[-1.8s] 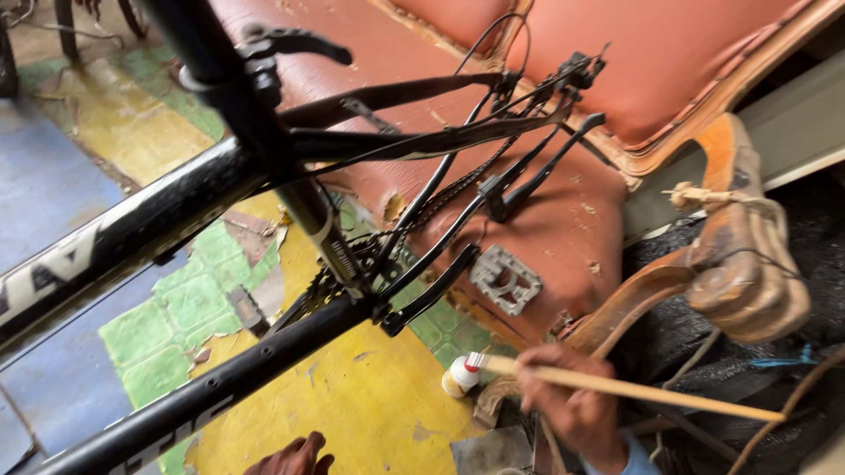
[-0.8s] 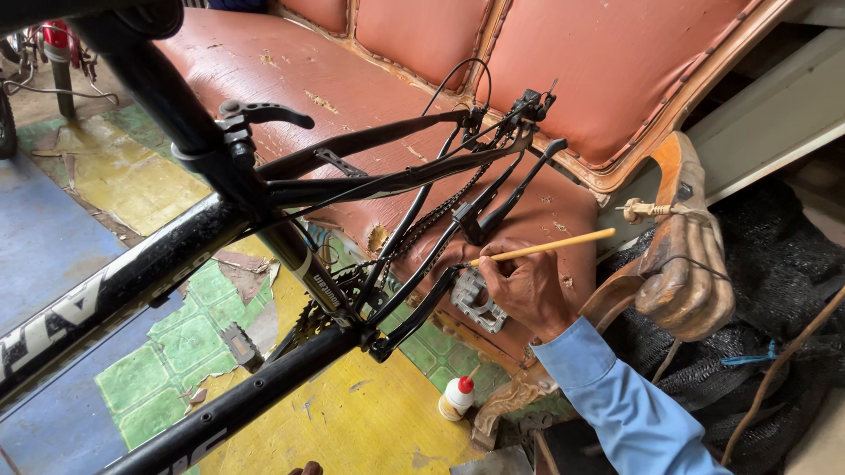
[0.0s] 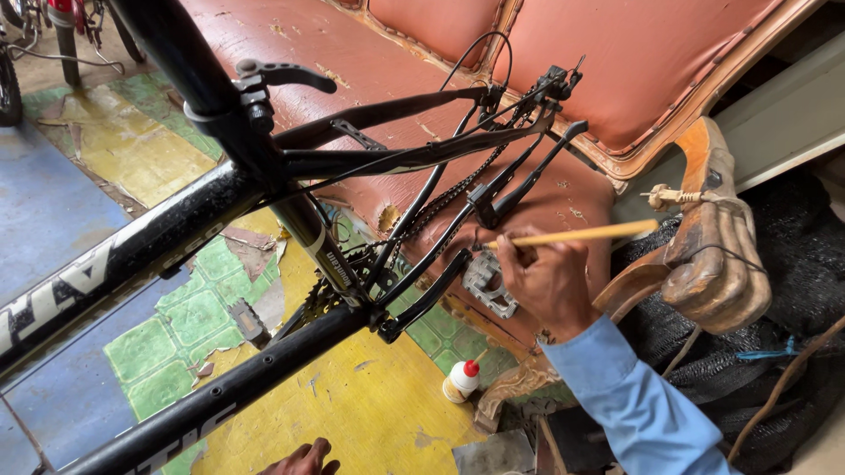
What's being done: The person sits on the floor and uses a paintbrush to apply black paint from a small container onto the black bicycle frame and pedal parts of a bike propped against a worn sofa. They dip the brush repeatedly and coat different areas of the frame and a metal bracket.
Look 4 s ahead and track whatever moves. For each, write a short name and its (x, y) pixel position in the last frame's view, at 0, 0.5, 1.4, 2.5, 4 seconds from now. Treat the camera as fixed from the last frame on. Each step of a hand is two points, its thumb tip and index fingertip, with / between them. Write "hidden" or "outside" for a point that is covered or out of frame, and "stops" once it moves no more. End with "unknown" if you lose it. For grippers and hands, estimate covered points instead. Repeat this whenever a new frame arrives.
long wooden paintbrush: (568, 236) (533, 201) (517, 333) (537, 343) (605, 339)
left hand: (342, 457)/(329, 441) (336, 465)/(326, 451) (339, 467)/(327, 457) (340, 469)/(328, 458) (505, 287)/(499, 292)
right hand: (500, 239)/(505, 246) (486, 224)/(490, 228) (482, 287)/(481, 273) (491, 295)/(492, 286) (577, 319)/(584, 303)

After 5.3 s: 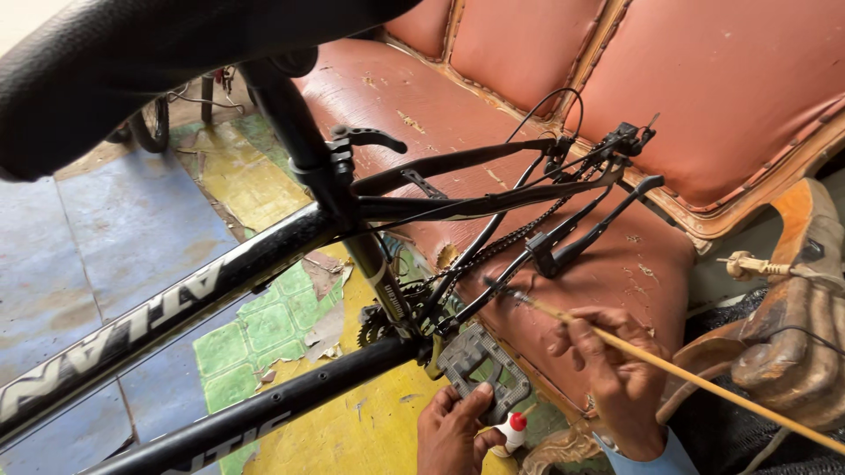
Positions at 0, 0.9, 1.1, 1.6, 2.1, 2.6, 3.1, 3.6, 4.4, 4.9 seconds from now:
long wooden paintbrush: (673, 369) (574, 300) (559, 304) (562, 296) (553, 306) (550, 310) (544, 302) (573, 310) (567, 327) (546, 348)
grey pedal on black crank arm: (483, 371) (428, 428) (429, 430) (435, 432) (428, 433) (428, 432) (428, 411) (427, 428) (424, 434) (393, 462)
left hand: (483, 388)/(481, 385) (426, 441)/(418, 446) (431, 447)/(422, 447) (438, 449)/(430, 446) (429, 445)/(422, 446) (430, 448)/(424, 444) (442, 418)/(432, 418) (430, 444)/(424, 445) (425, 451)/(420, 453) outside
right hand: (577, 327)/(572, 318) (496, 322)/(484, 335) (474, 334)/(465, 340) (475, 330)/(467, 334) (486, 321)/(477, 338) (462, 340)/(454, 345) (463, 333)/(454, 340) (489, 329)/(478, 341) (475, 344)/(466, 348) (476, 356)/(467, 361)

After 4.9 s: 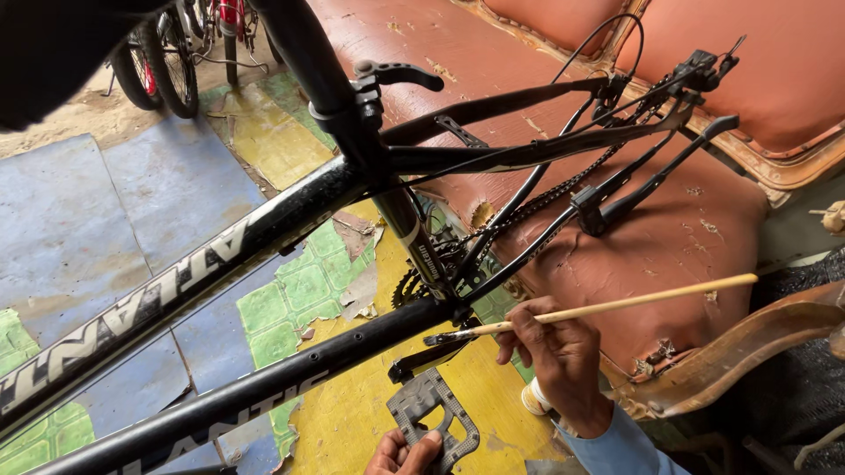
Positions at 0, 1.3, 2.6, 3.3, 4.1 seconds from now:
long wooden paintbrush: (597, 309) (624, 304) (600, 349) (585, 361) hidden
grey pedal on black crank arm: (432, 417) (426, 421) (419, 424) (431, 421) (569, 304)
left hand: (432, 430)/(420, 433) (423, 437)/(411, 436) (415, 438)/(406, 439) (430, 436)/(420, 438) (598, 313)/(591, 313)
right hand: (519, 316)/(509, 322) (552, 302)/(546, 310) (533, 334)/(529, 335) (524, 349)/(519, 346) (637, 336)/(640, 328)

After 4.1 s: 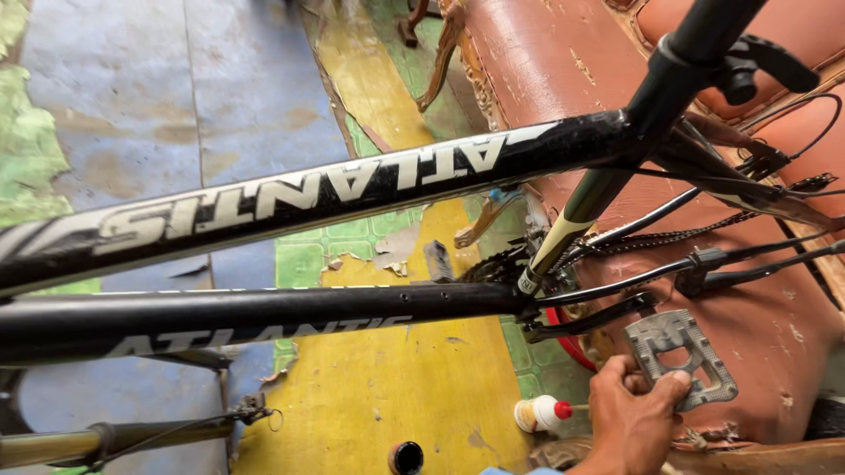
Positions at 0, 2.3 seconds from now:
left hand: (681, 375)/(663, 370) (519, 469)/(523, 429)

